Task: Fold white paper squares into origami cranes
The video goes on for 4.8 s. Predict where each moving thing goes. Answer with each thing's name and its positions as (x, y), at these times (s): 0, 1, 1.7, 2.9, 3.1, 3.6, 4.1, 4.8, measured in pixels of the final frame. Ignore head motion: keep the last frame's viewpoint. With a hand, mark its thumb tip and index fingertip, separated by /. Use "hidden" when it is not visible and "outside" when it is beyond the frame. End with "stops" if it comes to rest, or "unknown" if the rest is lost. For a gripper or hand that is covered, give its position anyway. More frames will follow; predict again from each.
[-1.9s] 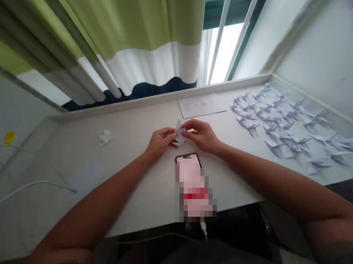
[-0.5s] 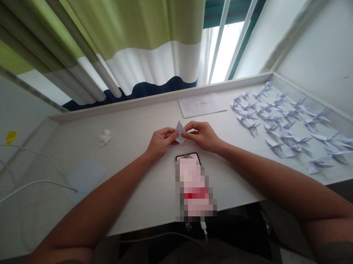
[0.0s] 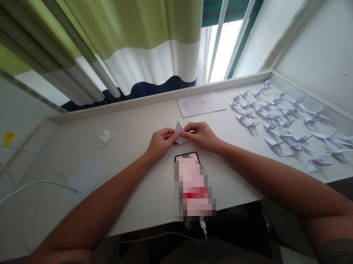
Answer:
right hand: (178, 134)/(182, 135) (180, 134)/(183, 136) (180, 134)/(183, 136) (179, 135)/(179, 128) (178, 135)/(179, 133) (184, 131)/(183, 134) (183, 140)/(174, 145) (181, 140)/(175, 144)

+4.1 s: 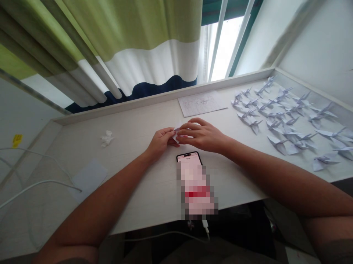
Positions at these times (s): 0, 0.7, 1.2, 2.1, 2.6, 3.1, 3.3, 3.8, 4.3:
left hand: (180, 132)/(180, 134) (177, 133)/(180, 134) (181, 139)/(184, 131) (182, 142)/(183, 129) (184, 135)/(183, 133) (183, 137)/(179, 120) (183, 136)/(179, 123) (184, 136)/(181, 130) (184, 135)/(181, 131)
right hand: (184, 139)/(175, 144) (182, 140)/(176, 143) (180, 138)/(180, 140) (181, 138)/(182, 139) (183, 136)/(182, 139) (179, 142)/(177, 135) (179, 141)/(176, 135) (180, 138)/(177, 138) (182, 131)/(184, 133)

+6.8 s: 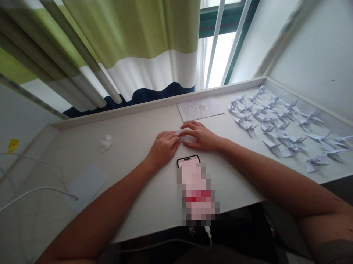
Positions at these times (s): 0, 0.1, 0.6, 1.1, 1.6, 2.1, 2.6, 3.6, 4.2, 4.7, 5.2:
left hand: (179, 142)/(181, 140) (179, 142)/(182, 142) (179, 142)/(182, 142) (179, 142)/(182, 142) (179, 144)/(183, 144) (181, 143)/(182, 143) (178, 141)/(179, 144) (177, 144)/(179, 145) (176, 143)/(179, 140) (172, 140)/(174, 138) (171, 143)/(178, 139)
right hand: (183, 143)/(179, 138) (183, 142)/(179, 137) (182, 139)/(182, 134) (189, 137)/(181, 136) (191, 136)/(183, 138) (187, 139)/(186, 142) (188, 138)/(187, 140) (185, 145)/(178, 144) (185, 147)/(177, 142) (185, 146)/(176, 140) (185, 146)/(180, 145)

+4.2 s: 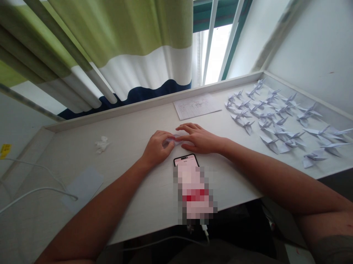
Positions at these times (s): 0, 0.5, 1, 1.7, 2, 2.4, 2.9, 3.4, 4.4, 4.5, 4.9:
left hand: (172, 142)/(176, 140) (169, 139)/(170, 137) (168, 142)/(175, 138) (179, 146)/(178, 146) (174, 145)/(176, 147) (174, 141)/(172, 145) (173, 137)/(172, 139) (174, 139)/(171, 130) (176, 141)/(177, 133) (178, 141)/(179, 136) (179, 140)/(179, 143)
right hand: (182, 146)/(173, 141) (181, 145)/(173, 139) (181, 145)/(177, 144) (182, 144)/(183, 145) (183, 142)/(184, 144) (182, 144)/(181, 146) (179, 140)/(180, 134) (178, 138)/(176, 137) (180, 137)/(176, 138) (179, 137)/(175, 137) (180, 139)/(175, 140)

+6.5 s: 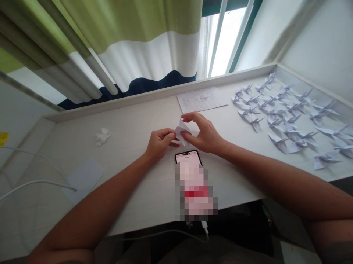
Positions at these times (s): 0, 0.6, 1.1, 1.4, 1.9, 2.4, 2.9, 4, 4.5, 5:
left hand: (178, 133)/(178, 136) (182, 132)/(180, 133) (178, 134)/(179, 137) (179, 134)/(180, 133) (183, 134)/(177, 130) (184, 131)/(184, 134) (182, 131)/(181, 133) (189, 138)/(186, 136) (186, 140)/(183, 134) (184, 131)/(186, 138)
right hand: (183, 133)/(180, 121) (182, 134)/(179, 125) (182, 132)/(179, 126) (181, 130)/(181, 129) (178, 130)/(184, 133) (179, 127)/(183, 129) (183, 127)/(180, 131) (185, 127)/(182, 130) (179, 132)/(180, 131) (180, 131)/(182, 132)

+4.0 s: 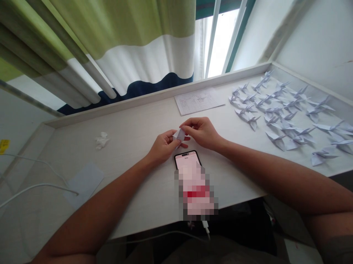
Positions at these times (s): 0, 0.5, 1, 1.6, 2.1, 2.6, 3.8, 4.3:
partly folded white origami paper: (179, 135) (176, 134) (179, 136) (176, 134) (176, 134) (178, 131) (174, 130) (175, 128)
left hand: (187, 139)/(184, 136) (185, 141)/(182, 135) (181, 132)/(185, 139) (181, 133)/(182, 135) (188, 143)/(182, 136) (185, 137)/(184, 133) (175, 132)/(180, 126) (176, 134)/(182, 128)
right hand: (183, 128)/(181, 131) (177, 133)/(178, 132) (177, 132)/(181, 133) (175, 135)/(175, 134) (176, 134)/(181, 134) (179, 132)/(178, 121) (181, 132)/(173, 133) (182, 130)/(173, 123)

